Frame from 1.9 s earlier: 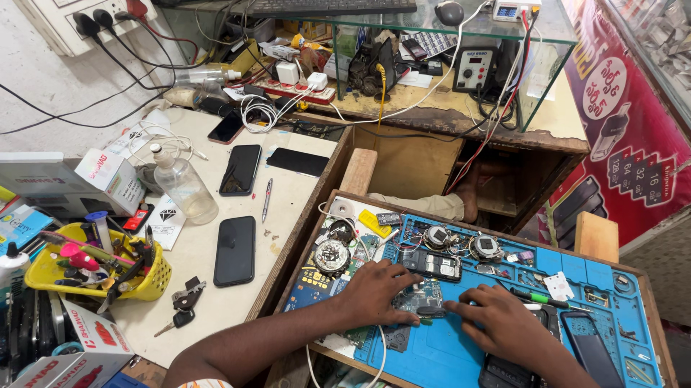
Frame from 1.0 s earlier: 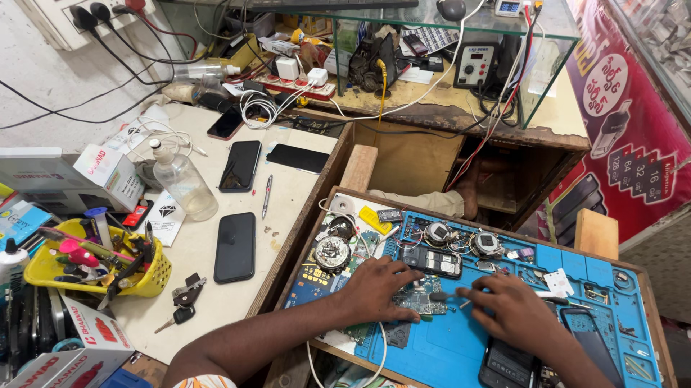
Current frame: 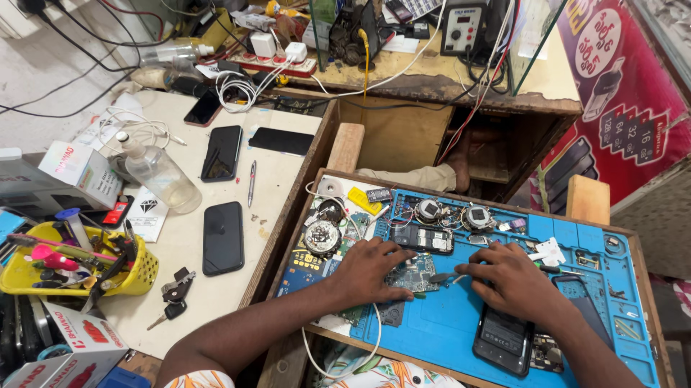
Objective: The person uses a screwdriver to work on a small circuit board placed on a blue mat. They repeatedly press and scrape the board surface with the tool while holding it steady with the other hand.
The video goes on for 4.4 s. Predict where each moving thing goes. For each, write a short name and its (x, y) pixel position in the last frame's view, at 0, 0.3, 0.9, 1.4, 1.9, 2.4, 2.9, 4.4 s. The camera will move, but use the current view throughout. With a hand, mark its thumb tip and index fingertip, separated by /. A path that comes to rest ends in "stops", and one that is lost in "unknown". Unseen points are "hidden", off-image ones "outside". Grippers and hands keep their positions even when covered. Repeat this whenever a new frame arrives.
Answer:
small green circuit board: (411, 275) (411, 275) (416, 258) (411, 273) stops
screwdriver-like tool with dark tip and white handle: (448, 277) (446, 283) (438, 254) (426, 284) (437, 272) (433, 271) (423, 275) (429, 268)
left hand: (412, 303)/(409, 255) (414, 302)/(409, 255) (413, 282)/(415, 236) (413, 300)/(415, 252) stops
right hand: (474, 284)/(456, 269) (475, 290)/(452, 275) (469, 271)/(448, 250) (458, 298)/(435, 277) (465, 289)/(444, 266) (461, 288)/(442, 267) (452, 292)/(433, 272) (463, 285)/(436, 262)

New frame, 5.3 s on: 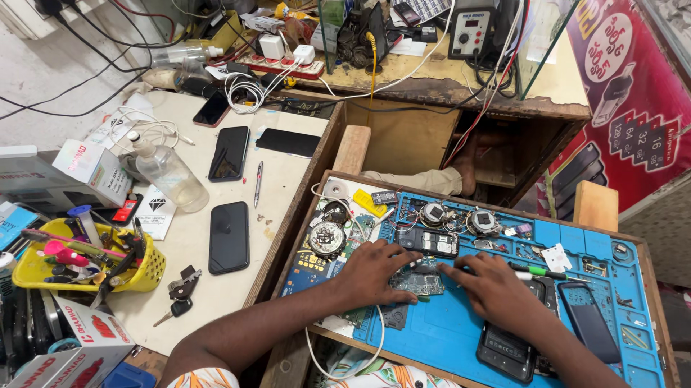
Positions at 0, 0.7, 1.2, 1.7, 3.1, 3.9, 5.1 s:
screwdriver-like tool with dark tip and white handle: (434, 269) (437, 279) (439, 276) (428, 283) (455, 273) (457, 263) (442, 275)
right hand: (471, 288)/(439, 263) (475, 289)/(443, 269) (477, 285)/(443, 265) (465, 289)/(432, 272) (489, 281)/(457, 261) (494, 273)/(461, 252) (476, 278)/(444, 262)

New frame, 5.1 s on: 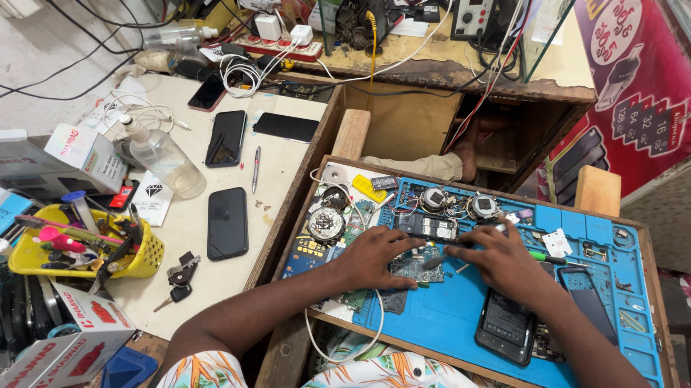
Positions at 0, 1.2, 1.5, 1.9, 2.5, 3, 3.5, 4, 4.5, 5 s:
screwdriver-like tool with dark tip and white handle: (442, 260) (441, 272) (435, 271) (426, 267) (417, 257) (413, 257) (414, 271) (426, 269) (434, 264) (443, 253)
right hand: (475, 263)/(444, 247) (481, 274)/(446, 258) (471, 277)/(438, 257) (463, 278)/(430, 259) (450, 273)/(425, 253) (448, 273)/(423, 252) (450, 285)/(419, 266) (461, 284)/(429, 264) (472, 273)/(440, 254) (481, 263)/(450, 243)

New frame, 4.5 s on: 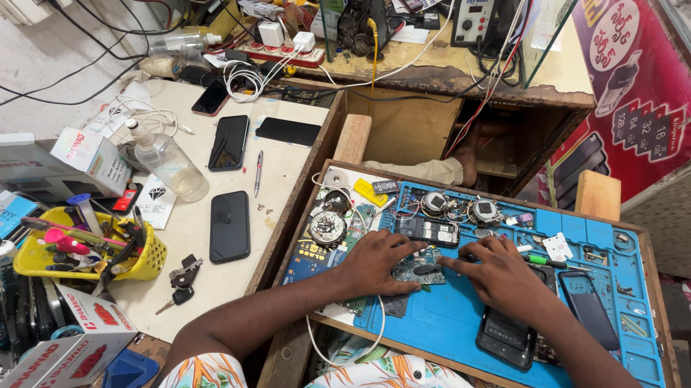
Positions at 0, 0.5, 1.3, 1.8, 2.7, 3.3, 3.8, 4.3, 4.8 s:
screwdriver-like tool with dark tip and white handle: (435, 267) (443, 256) (434, 250) (437, 249) (464, 253) (453, 265) (446, 267) (439, 267) (445, 253)
right hand: (473, 276)/(441, 257) (481, 266)/(450, 246) (470, 266)/(439, 242) (475, 266)/(441, 238) (502, 263)/(468, 242) (487, 271)/(453, 253) (478, 270)/(443, 254) (473, 269)/(438, 254) (477, 258)/(449, 243)

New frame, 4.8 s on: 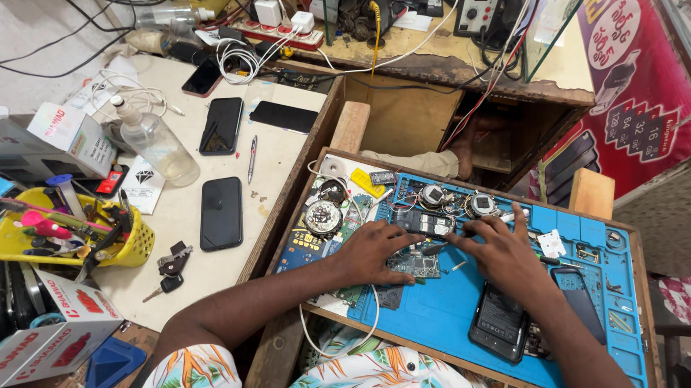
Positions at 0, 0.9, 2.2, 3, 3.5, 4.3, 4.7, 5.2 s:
small green circuit board: (413, 260) (414, 261) (425, 255) (427, 253) (432, 255) (422, 267) (421, 266) (424, 255)
screwdriver-like tool with dark tip and white handle: (442, 247) (422, 263) (445, 267) (462, 253) (477, 227) (451, 261) (433, 261) (461, 239)
left hand: (411, 285)/(419, 237) (413, 286)/(420, 237) (422, 282)/(432, 233) (424, 280)/(432, 232) (419, 273)/(446, 256) (413, 299)/(443, 233) (414, 297)/(444, 233) (422, 278)/(437, 228)
right hand: (474, 252)/(446, 236) (459, 267)/(428, 251) (481, 270)/(450, 257) (499, 266)/(466, 243) (515, 249)/(490, 223) (478, 278)/(452, 260) (466, 278)/(439, 257) (496, 264)/(475, 241)

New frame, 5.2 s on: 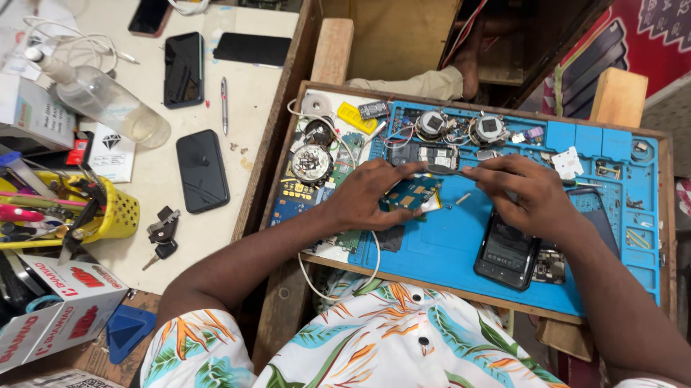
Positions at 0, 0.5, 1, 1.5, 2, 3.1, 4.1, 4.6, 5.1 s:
screwdriver-like tool with dark tip and white handle: (452, 171) (442, 168) (440, 176) (437, 179) (436, 190) (432, 195) (445, 185) (431, 201) (433, 198)
left hand: (412, 217)/(424, 163) (403, 185)/(407, 167) (405, 220)/(408, 170) (400, 223)/(411, 168) (406, 223)/(408, 165) (407, 226)/(405, 170) (407, 221)/(407, 170) stops
right hand: (491, 193)/(467, 172) (474, 185)/(459, 168) (474, 191)/(454, 174) (471, 190)/(453, 175) (472, 197)/(450, 186) (468, 200)/(442, 188) (478, 190)/(456, 176) (465, 192)/(442, 193) (470, 194)/(444, 184)

